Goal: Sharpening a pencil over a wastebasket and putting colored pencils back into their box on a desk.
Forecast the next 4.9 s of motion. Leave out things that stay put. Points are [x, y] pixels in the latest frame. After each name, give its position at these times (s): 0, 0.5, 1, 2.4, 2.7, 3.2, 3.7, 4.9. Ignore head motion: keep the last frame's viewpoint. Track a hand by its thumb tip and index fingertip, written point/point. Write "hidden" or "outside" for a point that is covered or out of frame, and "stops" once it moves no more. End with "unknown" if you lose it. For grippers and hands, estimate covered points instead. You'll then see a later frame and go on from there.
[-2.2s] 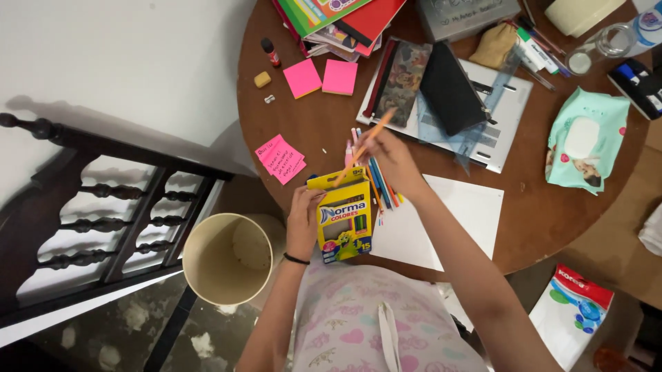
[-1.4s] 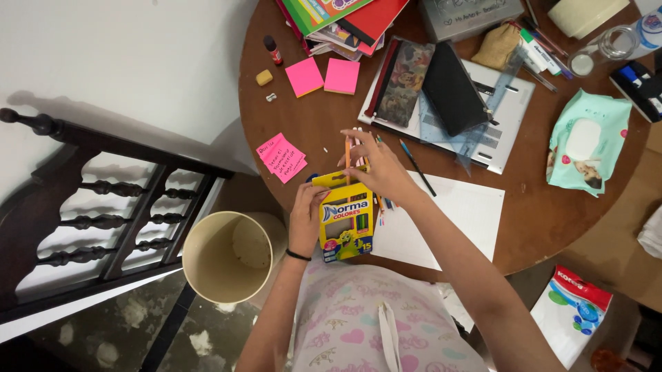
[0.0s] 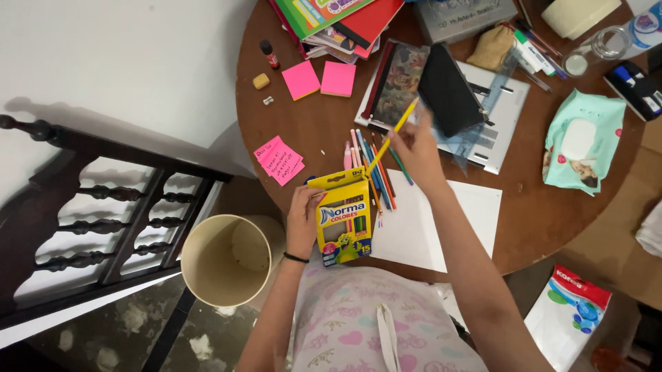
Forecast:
yellow Norma colored pencil box: [342, 218] [344, 218] [343, 218] [351, 195] [354, 195] [335, 207] [338, 211] [344, 220]
yellow colored pencil: [392, 136] [346, 154] hidden hidden hidden hidden hidden hidden
left hand: [318, 197]/[320, 193] [319, 198]/[321, 193] [319, 198]/[320, 194] [333, 200]/[315, 171] [333, 209]/[325, 187] [329, 219]/[322, 205] [326, 215]/[323, 207] [331, 212]/[330, 203]
right hand: [390, 135]/[409, 113] [345, 160]/[352, 111] [354, 155]/[351, 134] [381, 167]/[380, 165] [381, 168]/[380, 165] [397, 169]/[396, 164] [393, 174]/[400, 163] [370, 147]/[392, 98]

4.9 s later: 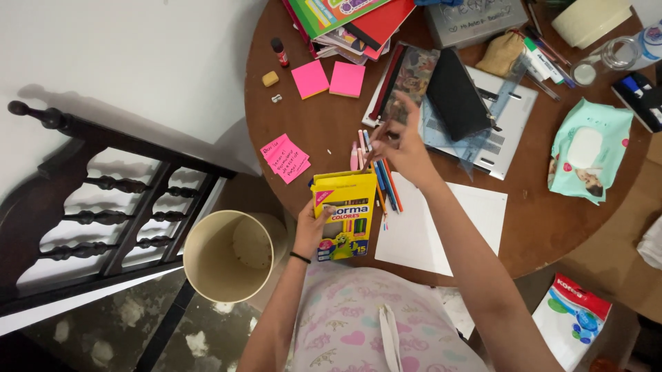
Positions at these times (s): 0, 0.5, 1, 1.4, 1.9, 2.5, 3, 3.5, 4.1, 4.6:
yellow Norma colored pencil box: [345, 216] [351, 218] [350, 216] [350, 213] [357, 219] [360, 216] [357, 217] [347, 215] stops
brown colored pencil: [379, 138] [356, 151] hidden hidden hidden hidden hidden hidden hidden hidden
orange colored pencil: [392, 183] [392, 183] [392, 183] [392, 183] [392, 183] [392, 183] [392, 183] [391, 167] [393, 128] [367, 137]
left hand: [333, 207]/[332, 198] [335, 203]/[338, 197] [334, 200]/[339, 195] [333, 197]/[339, 193] [341, 203]/[346, 201] [352, 232]/[345, 201] [353, 234]/[349, 213] [331, 209]/[330, 205] [334, 203]/[318, 177] [333, 203]/[322, 185]
right hand: [374, 142]/[398, 94] [356, 151]/[357, 123] [349, 165]/[344, 160] [355, 161]/[351, 163] [354, 179]/[353, 180] [372, 182]/[366, 172] [384, 166]/[381, 158] [390, 181]/[400, 180] [389, 141]/[434, 95] [365, 146]/[400, 92]

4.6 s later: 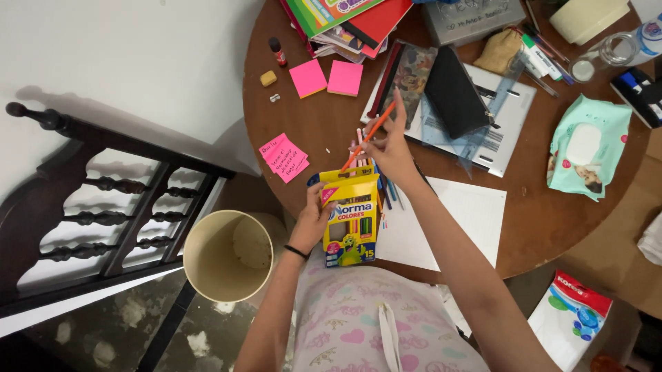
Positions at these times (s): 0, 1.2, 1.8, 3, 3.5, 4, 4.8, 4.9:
teal-blue colored pencil: [387, 175] [387, 175] [387, 175] [387, 175] [384, 165] [410, 134] [373, 140] [365, 145]
left hand: [333, 203]/[323, 185] [333, 203]/[324, 186] [334, 204]/[324, 186] [346, 234]/[325, 187] [338, 207]/[326, 187] [330, 199]/[315, 183] stops
right hand: [366, 146]/[402, 93] [343, 169]/[341, 170] [354, 166]/[342, 172] [387, 156]/[385, 153] [384, 172]/[393, 171] [402, 134]/[421, 113] [383, 126]/[403, 101] [374, 128]/[391, 102]

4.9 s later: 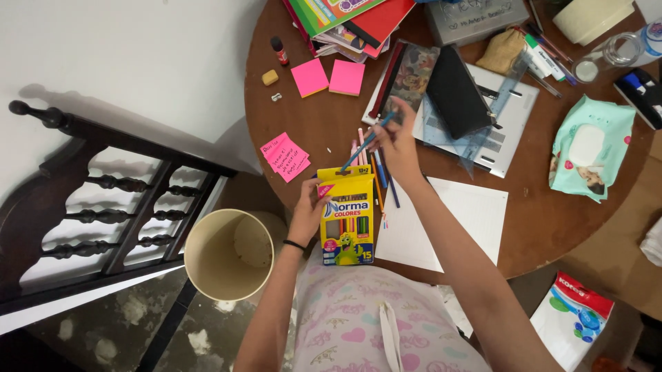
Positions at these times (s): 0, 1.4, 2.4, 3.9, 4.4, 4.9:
teal-blue colored pencil: [367, 143] [340, 156] hidden hidden hidden hidden
dark purple colored pencil: [390, 180] [390, 180] [390, 180] [338, 152] [329, 171] hidden
right hand: [376, 126]/[393, 100] [339, 152]/[335, 128] [387, 155]/[388, 153] [343, 134]/[341, 129] [328, 165]/[327, 153] [379, 134]/[372, 132]

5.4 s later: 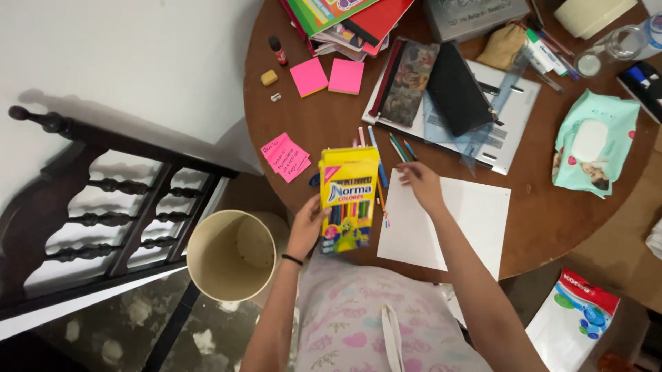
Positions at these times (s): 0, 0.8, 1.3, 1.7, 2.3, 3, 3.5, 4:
yellow Norma colored pencil box: [348, 199] [344, 209] [338, 212] [342, 210] [341, 213] [341, 210] [337, 195] [339, 201]
gray colored pencil: [400, 155] [400, 155] [396, 162] [421, 140] [322, 151] hidden hidden hidden
left hand: [330, 211]/[327, 195] [329, 223]/[320, 202] [319, 209]/[300, 184] [321, 205]/[301, 186] [318, 205]/[309, 190] [318, 203]/[307, 187] [311, 182]/[302, 162] [317, 188]/[316, 172]
right hand: [406, 168]/[401, 164] [404, 160]/[412, 153] [404, 170]/[410, 168] [410, 143]/[413, 138] [324, 145]/[324, 111] [345, 135]/[340, 124] [360, 181]/[352, 178] [363, 186]/[356, 179]

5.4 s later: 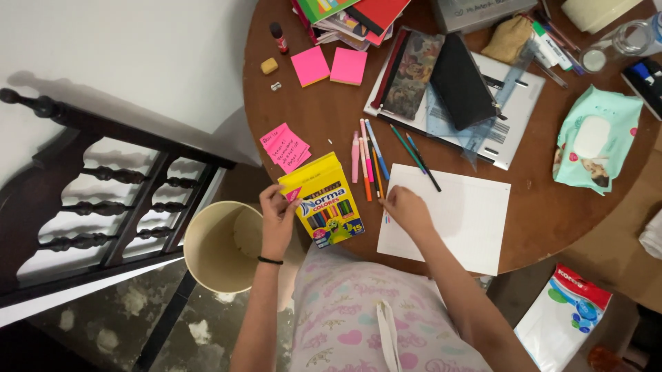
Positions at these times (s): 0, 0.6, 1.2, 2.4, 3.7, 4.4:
yellow Norma colored pencil box: [324, 202] [323, 202] [332, 203] [346, 192] [359, 198] [355, 207]
left hand: [298, 202]/[284, 187] [297, 202]/[280, 189] [307, 203]/[291, 190] [343, 212]/[331, 191] [331, 204]/[317, 194] [324, 210]/[322, 211]
right hand: [381, 200]/[394, 202] [400, 188]/[398, 179] [369, 201]/[369, 178] [358, 211]/[371, 178] [384, 198]/[393, 188] [389, 210]/[386, 199]

